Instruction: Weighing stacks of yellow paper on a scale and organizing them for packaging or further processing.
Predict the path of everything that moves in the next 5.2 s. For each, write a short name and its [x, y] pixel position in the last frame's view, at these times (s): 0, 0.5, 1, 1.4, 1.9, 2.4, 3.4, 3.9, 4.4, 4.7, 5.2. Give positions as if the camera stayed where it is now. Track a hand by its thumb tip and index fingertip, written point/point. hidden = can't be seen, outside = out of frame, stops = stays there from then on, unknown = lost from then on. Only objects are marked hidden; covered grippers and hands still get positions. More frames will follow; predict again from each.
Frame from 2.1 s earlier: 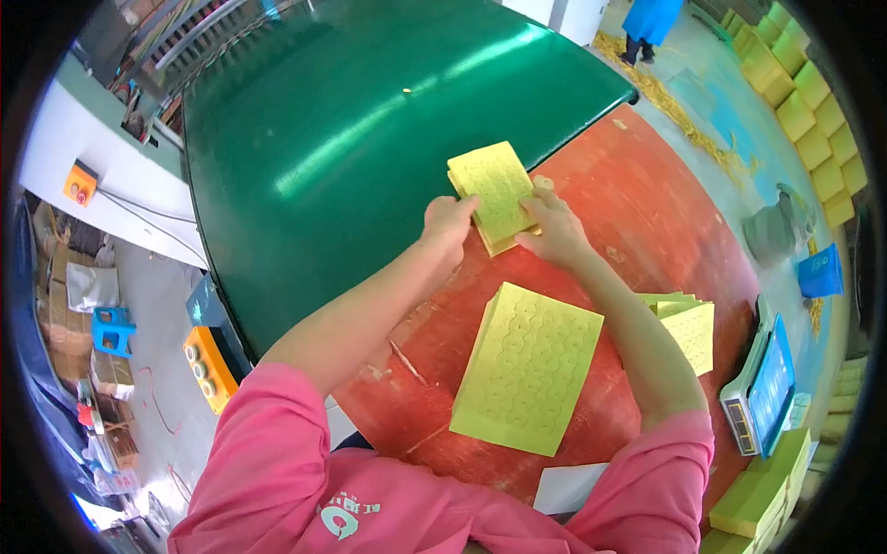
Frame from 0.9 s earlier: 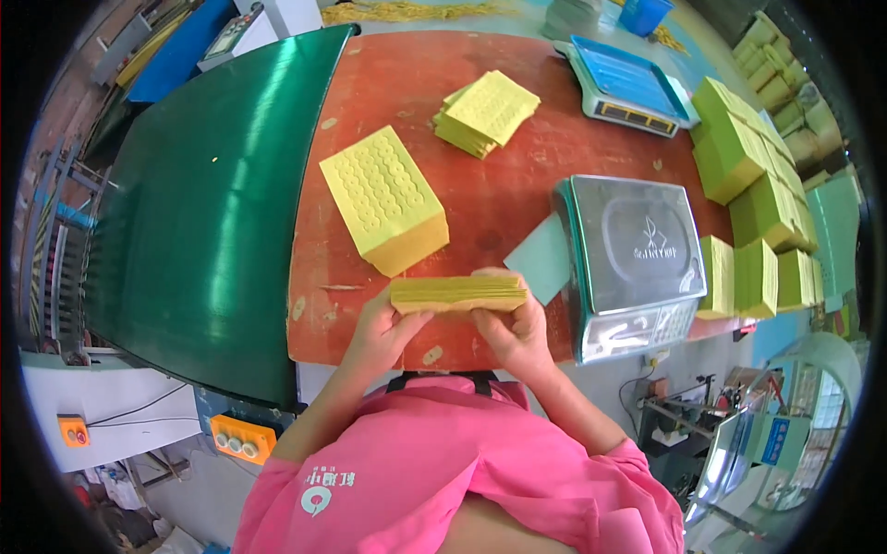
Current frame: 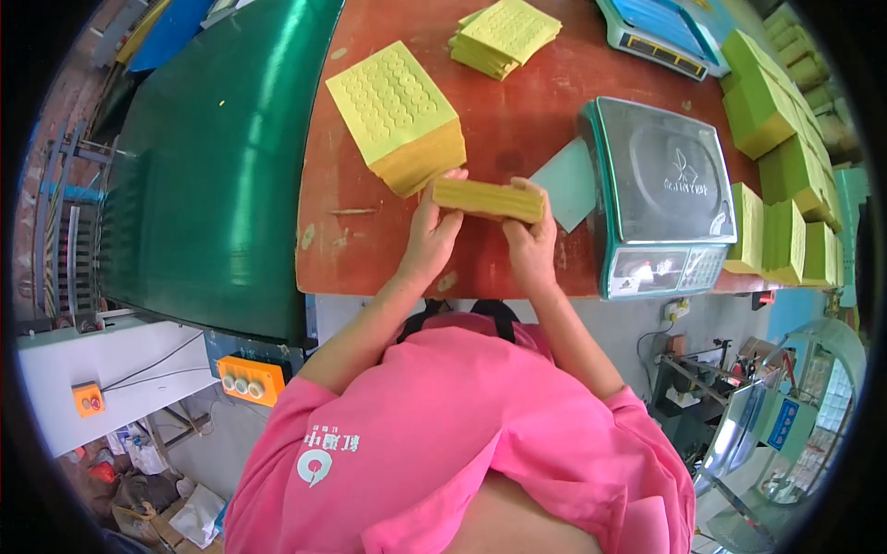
thin stack of yellow paper: [488, 201] [499, 239] [551, 209] [564, 159] [559, 205] [575, 42] [525, 46] [533, 91] [508, 115] [496, 126] [492, 242]
medium stack of yellow paper: [504, 37] [504, 37] [504, 37] [504, 37] [504, 37] [504, 37] [497, 75] [504, 131] [492, 165] [476, 177] [477, 285]
left hand: [459, 209]/[463, 176] [441, 237]/[455, 213] [452, 161]/[489, 143] [555, 199]/[548, 166] [523, 192]/[534, 168] outside [522, 33]/[509, 49] [534, 76]/[517, 86] [503, 105]/[488, 115] [488, 115]/[475, 126] [478, 237]/[466, 232]
right hand: [512, 224]/[516, 189] [534, 276]/[535, 221] [596, 223]/[589, 206] [604, 194]/[593, 175] [609, 198]/[581, 177] [605, 48]/[589, 47] [559, 68]/[543, 69] [571, 112]/[549, 113] [553, 133]/[528, 133] [539, 147]/[517, 143] [539, 264]/[520, 250]

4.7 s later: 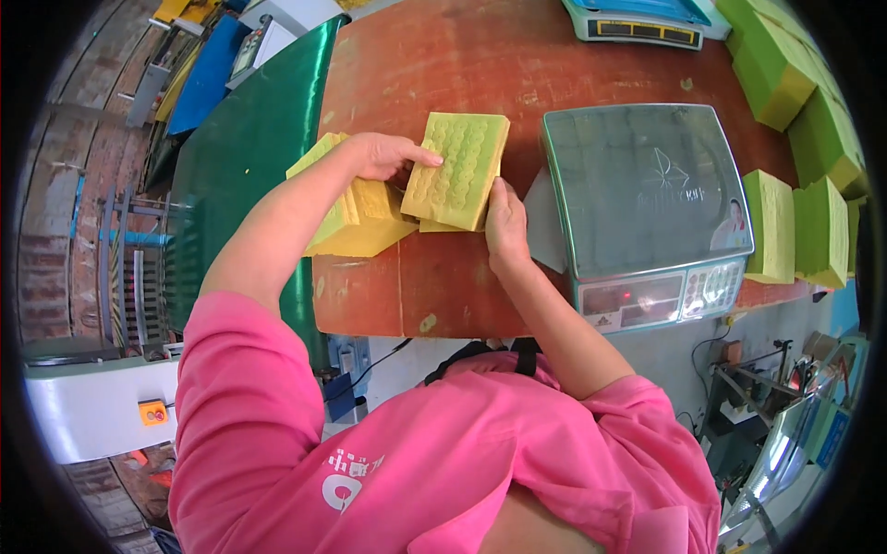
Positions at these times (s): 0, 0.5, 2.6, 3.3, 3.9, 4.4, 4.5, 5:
thin stack of yellow paper: [457, 169] [462, 285] hidden hidden hidden hidden hidden hidden
medium stack of yellow paper: [446, 223] [455, 323] [462, 274] [458, 275] [460, 263] [454, 259] [456, 258] [466, 286]
left hand: [442, 163]/[444, 171] [441, 284]/[446, 275] [429, 295]/[431, 264] [432, 302]/[439, 267] [437, 303]/[430, 263] [440, 297]/[430, 253] [441, 298]/[442, 260] [446, 342]/[397, 262]
right hand: [501, 182]/[486, 179] [505, 304]/[497, 288] [493, 300]/[513, 262] [487, 304]/[510, 264] [484, 307]/[509, 260] [475, 298]/[506, 248] [469, 297]/[498, 247] [474, 333]/[508, 271]

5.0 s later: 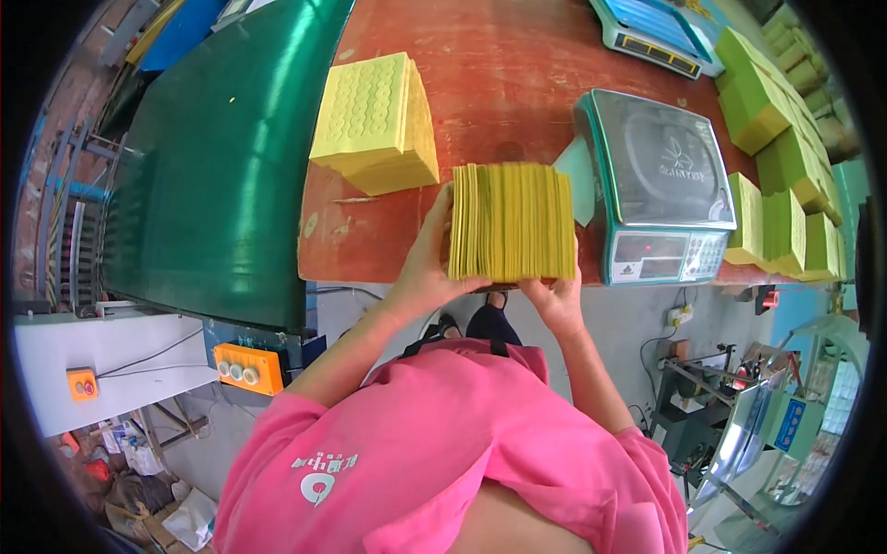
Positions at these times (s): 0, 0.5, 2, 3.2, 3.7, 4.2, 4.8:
medium stack of yellow paper: [511, 222] [495, 206] [492, 209] [481, 207] [484, 205] [497, 210] [508, 203]
left hand: [493, 276]/[448, 184] [486, 274]/[457, 196] [453, 211]/[446, 211] [435, 222]/[439, 199] [466, 228]/[451, 205] [454, 198]/[458, 199] [451, 256]/[459, 213]
right hand: [518, 270]/[554, 211] [508, 263]/[542, 203] [525, 234]/[545, 197] [482, 256]/[505, 198] [485, 258]/[509, 200] [555, 208]/[540, 199] [555, 238]/[552, 207]

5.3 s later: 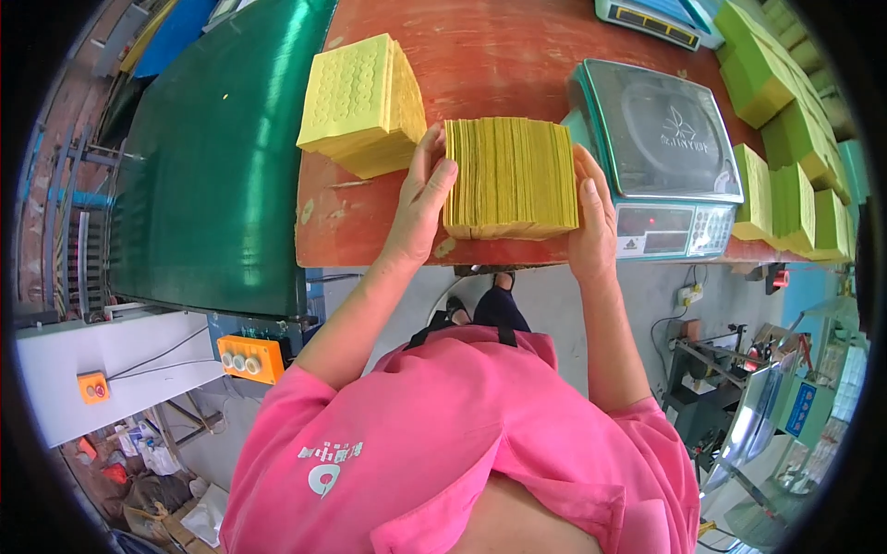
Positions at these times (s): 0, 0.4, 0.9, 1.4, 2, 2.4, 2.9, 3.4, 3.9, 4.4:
medium stack of yellow paper: [510, 177] [515, 186] [500, 190] [505, 186] [473, 187] [478, 186] [457, 208] [518, 205] [529, 233] [499, 176]
left hand: [449, 161]/[444, 132] [458, 179]/[472, 149] [409, 177]/[438, 158] [450, 187]/[464, 179] [417, 168]/[441, 186] [416, 185]/[437, 175] [401, 205]/[436, 195] [448, 197]/[456, 154] [484, 246]/[497, 207] [430, 170]/[473, 170]
right hand: [589, 180]/[575, 151] [578, 195]/[558, 159] [568, 204]/[556, 177] [557, 192]/[535, 173] [529, 188]/[521, 194] [525, 167]/[517, 149] [499, 201]/[508, 173] [581, 209]/[540, 188] [573, 233]/[538, 204] [576, 180]/[536, 169]

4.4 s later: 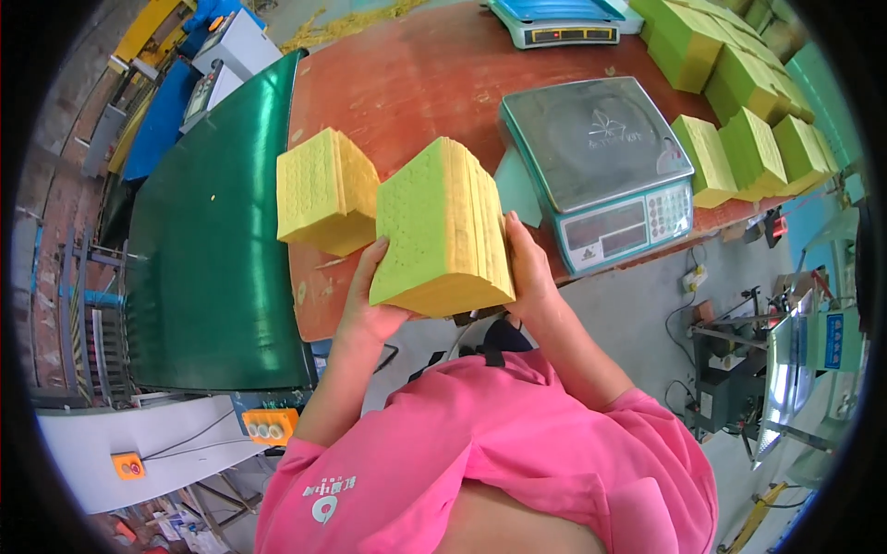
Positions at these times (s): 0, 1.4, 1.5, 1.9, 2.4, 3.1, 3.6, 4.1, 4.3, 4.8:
medium stack of yellow paper: [441, 231] [269, 174] [271, 176] [283, 170] [286, 171] [290, 176] [311, 155] [337, 140] [347, 134] [315, 157]
left hand: [380, 243]/[416, 233] [225, 169]/[253, 161] [229, 170]/[256, 162] [236, 168]/[264, 158] [244, 170]/[270, 163] [249, 171]/[271, 165] [252, 155]/[290, 159] [214, 163]/[259, 167] [215, 172]/[259, 173] [235, 164]/[277, 156]
right hand: [511, 214]/[477, 215] [268, 139]/[301, 142] [270, 140]/[306, 141] [287, 132]/[315, 135] [294, 137]/[320, 142] [299, 144]/[320, 144] [339, 119]/[340, 131] [356, 109]/[348, 119] [368, 102]/[360, 114] [350, 112]/[345, 124]

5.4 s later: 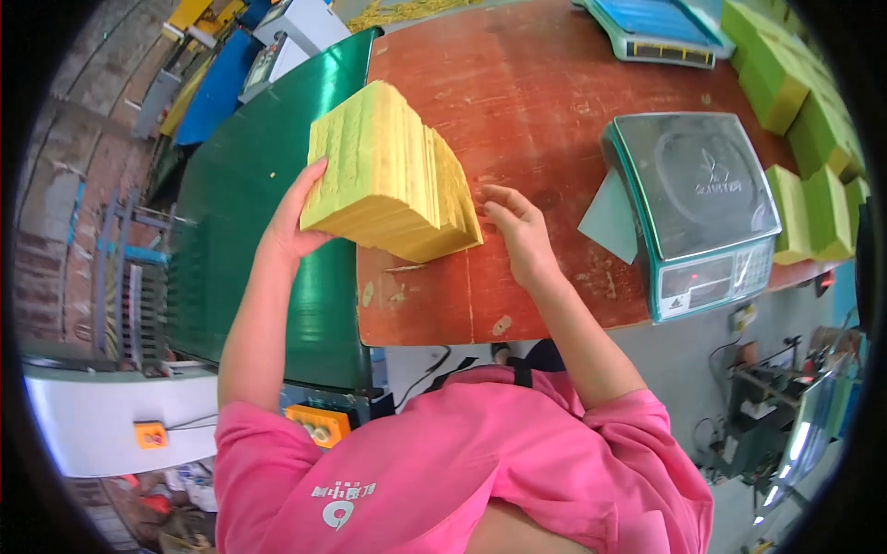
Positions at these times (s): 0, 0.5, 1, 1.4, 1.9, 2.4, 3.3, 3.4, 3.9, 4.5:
medium stack of yellow paper: [367, 166] [365, 171] [366, 171] [385, 158] [378, 132] [394, 149] [375, 164] [381, 166] [384, 272] [453, 311]
tall stack of yellow paper: [443, 208] [443, 208] [443, 208] [443, 208] [443, 208] [443, 208] [443, 208] [443, 208] [475, 277] [542, 316]
left hand: [320, 162]/[348, 162] [307, 172]/[335, 175] [307, 181]/[337, 176] [334, 153]/[364, 148] [324, 130]/[360, 130] [349, 148]/[379, 146] [341, 154]/[365, 158] [334, 150]/[359, 149] [340, 237]/[362, 238] [420, 271]/[449, 271]
right hand: [490, 202]/[482, 191] [451, 208]/[441, 195] [448, 200]/[444, 191] [455, 188]/[449, 185] [452, 157]/[443, 158] [463, 176]/[452, 180] [467, 169]/[463, 162] [468, 143]/[466, 135] [513, 234]/[506, 227] [528, 352]/[509, 339]

